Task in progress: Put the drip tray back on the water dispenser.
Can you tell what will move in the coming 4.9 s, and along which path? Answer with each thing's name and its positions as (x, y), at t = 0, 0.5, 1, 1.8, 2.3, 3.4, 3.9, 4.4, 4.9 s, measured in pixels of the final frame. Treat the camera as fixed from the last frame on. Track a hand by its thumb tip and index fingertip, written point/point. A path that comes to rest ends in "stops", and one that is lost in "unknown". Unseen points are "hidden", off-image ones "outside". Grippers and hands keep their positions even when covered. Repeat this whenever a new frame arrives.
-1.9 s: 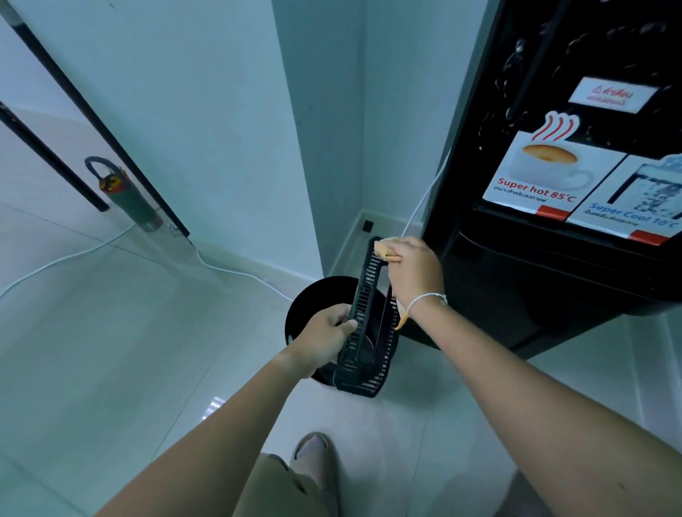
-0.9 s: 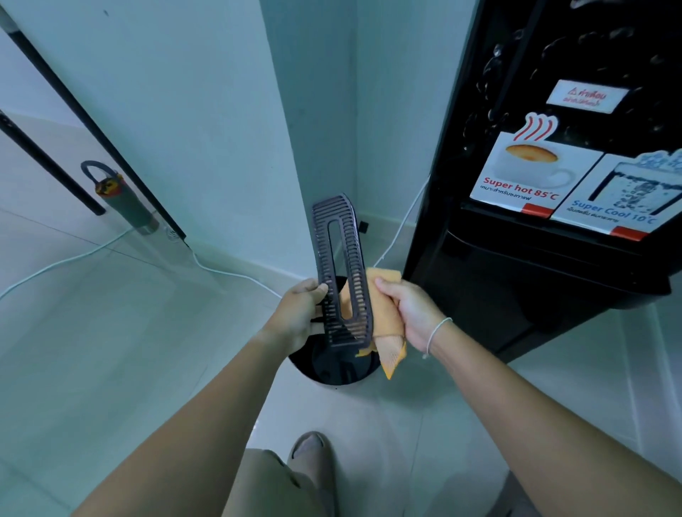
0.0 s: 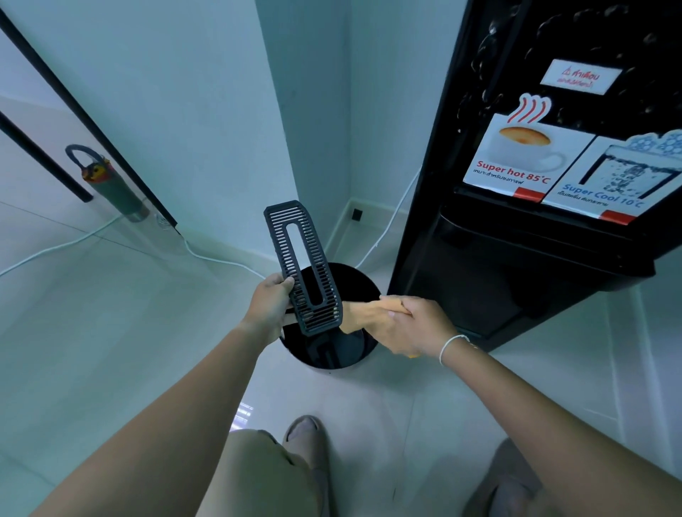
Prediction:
black slotted drip tray grille: (303, 267) (284, 270) (307, 275) (348, 280) (422, 308) (623, 232) (605, 226) (595, 228) (590, 227)
orange rag: (378, 322) (367, 315) (378, 351) stops
left hand: (291, 279)/(306, 278) (275, 283)/(289, 280) (294, 288)/(308, 286) (326, 285)/(345, 287) (372, 273)/(398, 279) (446, 203)/(456, 180) (439, 198)/(447, 174) (451, 206)/(458, 212) (452, 204)/(460, 206)
right hand: (394, 310)/(380, 301) (371, 299)/(365, 291) (392, 340)/(391, 334) (403, 309)/(397, 300) (480, 210)/(467, 207) (671, 256)/(671, 264) (657, 248)/(664, 264) (631, 247)/(614, 263) (628, 242)/(607, 248)

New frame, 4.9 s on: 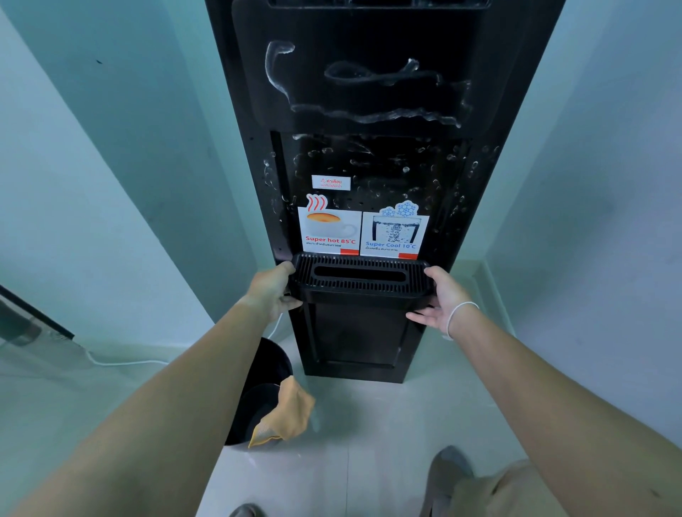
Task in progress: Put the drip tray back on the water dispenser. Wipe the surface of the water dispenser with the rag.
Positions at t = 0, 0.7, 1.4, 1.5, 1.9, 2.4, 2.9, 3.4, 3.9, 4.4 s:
orange rag: (285, 414) (285, 414) (285, 414) (285, 414) (288, 408) (281, 407) (267, 345) (292, 347) (310, 358) (290, 355)
left hand: (295, 271)/(299, 272) (300, 263)/(303, 274) (259, 350)/(259, 351) (259, 371)/(261, 366) (262, 420)/(262, 418) (265, 401)/(270, 404) (248, 326)/(259, 325) (250, 328)/(256, 321) (264, 297)/(256, 306) (245, 265)/(208, 298)
right hand: (418, 272)/(416, 277) (417, 268)/(416, 281) (386, 346)/(381, 359) (359, 366)/(359, 373) (301, 414)/(308, 404) (304, 408)/(306, 395) (275, 377)/(288, 340) (322, 293)/(310, 303) (340, 307)/(330, 308) (388, 305)/(396, 321)

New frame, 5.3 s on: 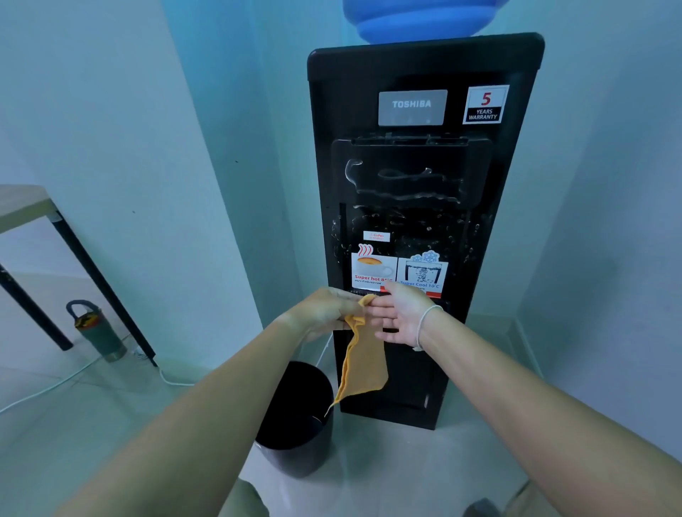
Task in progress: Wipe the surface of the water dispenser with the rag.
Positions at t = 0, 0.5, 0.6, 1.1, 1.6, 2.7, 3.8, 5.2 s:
orange rag: (363, 354) (350, 339) (349, 341) (359, 337) (391, 372) (385, 334) (390, 333) (430, 275)
left hand: (368, 312)/(375, 308) (337, 295)/(357, 294) (332, 294)/(353, 292) (283, 347)/(296, 340) (375, 368)/(387, 360) (335, 312)/(334, 301) (377, 299)/(389, 300) (389, 262)/(398, 257)
right hand: (384, 286)/(363, 305) (379, 362)/(383, 337) (369, 369)/(372, 345) (384, 317)/(378, 317) (378, 331)/(369, 339) (435, 310)/(433, 312) (391, 297)/(383, 294) (454, 254)/(464, 237)

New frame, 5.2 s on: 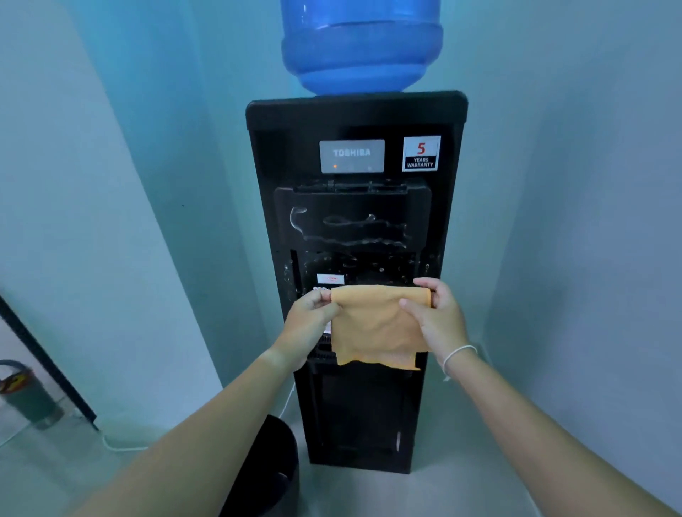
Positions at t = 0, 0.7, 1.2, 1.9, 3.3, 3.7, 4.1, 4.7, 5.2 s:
orange rag: (378, 324) (353, 185) (318, 198) (394, 194) (392, 196) (403, 210) (396, 243) (335, 229) (391, 229)
left hand: (339, 309)/(347, 304) (310, 159)/(311, 143) (290, 173)/(299, 180) (287, 182)/(290, 171) (266, 177)/(282, 183) (268, 183)/(282, 180) (251, 181)/(278, 188) (229, 192)/(259, 204) (247, 214)/(270, 218)
right hand: (403, 298)/(412, 280) (385, 148)/(388, 154) (346, 179)/(337, 175) (406, 183)/(404, 194) (403, 179)/(395, 181) (412, 212)/(415, 181) (371, 255)/(369, 226) (331, 251)/(300, 223) (374, 246)/(355, 211)

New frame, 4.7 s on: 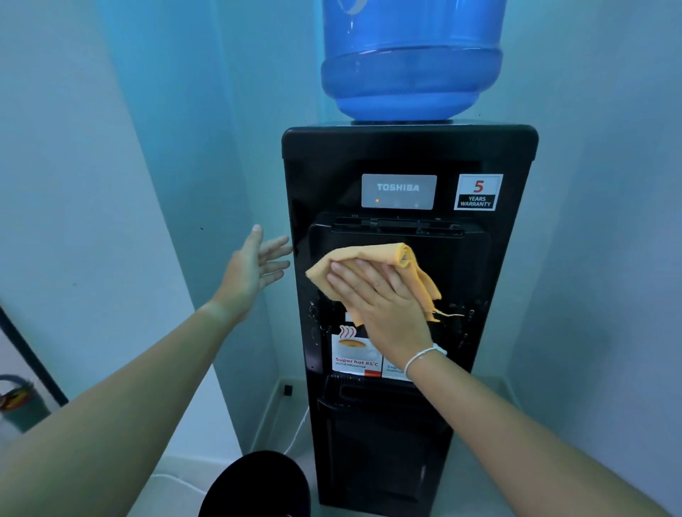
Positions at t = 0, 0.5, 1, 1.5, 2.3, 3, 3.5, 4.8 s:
orange rag: (375, 273) (440, 277) (371, 283) (413, 266) (409, 286) (352, 342) (341, 340) (328, 346)
left hand: (258, 228)/(289, 238) (277, 253)/(300, 255) (259, 269)/(275, 263) (321, 258)/(328, 255) (371, 245)/(378, 252) (319, 302)/(323, 310) (308, 311)/(312, 313) (323, 375)/(315, 348)
right hand: (369, 298)/(336, 265) (418, 294)/(400, 255) (364, 305)/(332, 274) (391, 280)/(372, 241) (428, 278)/(414, 255) (387, 325)/(381, 326) (368, 319)/(368, 317) (334, 370)/(337, 342)

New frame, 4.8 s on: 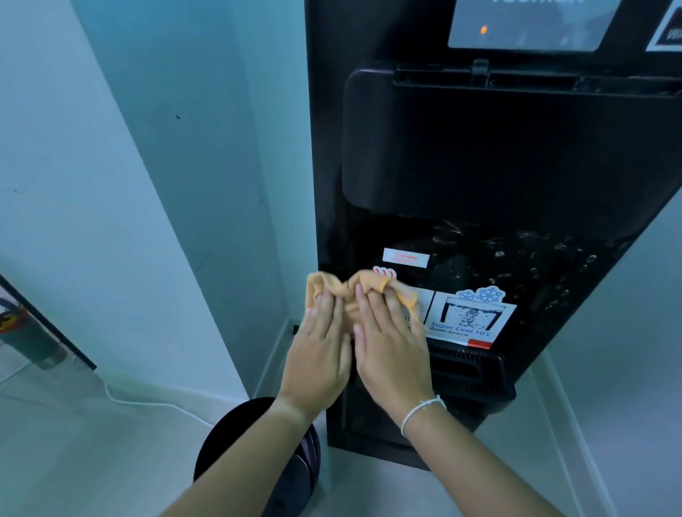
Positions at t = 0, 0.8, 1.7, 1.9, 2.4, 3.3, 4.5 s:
orange rag: (354, 292) (429, 253) (477, 285) (468, 334) (567, 262) (497, 356) (582, 262)
left hand: (345, 330)/(336, 294) (415, 282)/(399, 238) (444, 316)/(446, 262) (442, 360)/(441, 316) (536, 293)/(530, 237) (494, 377)/(487, 338) (564, 301)/(551, 248)
right hand: (361, 325)/(366, 287) (433, 280)/(447, 238) (492, 309)/(503, 266) (489, 360)/(489, 323) (578, 278)/(605, 228) (514, 382)/(504, 355) (601, 282)/(615, 231)

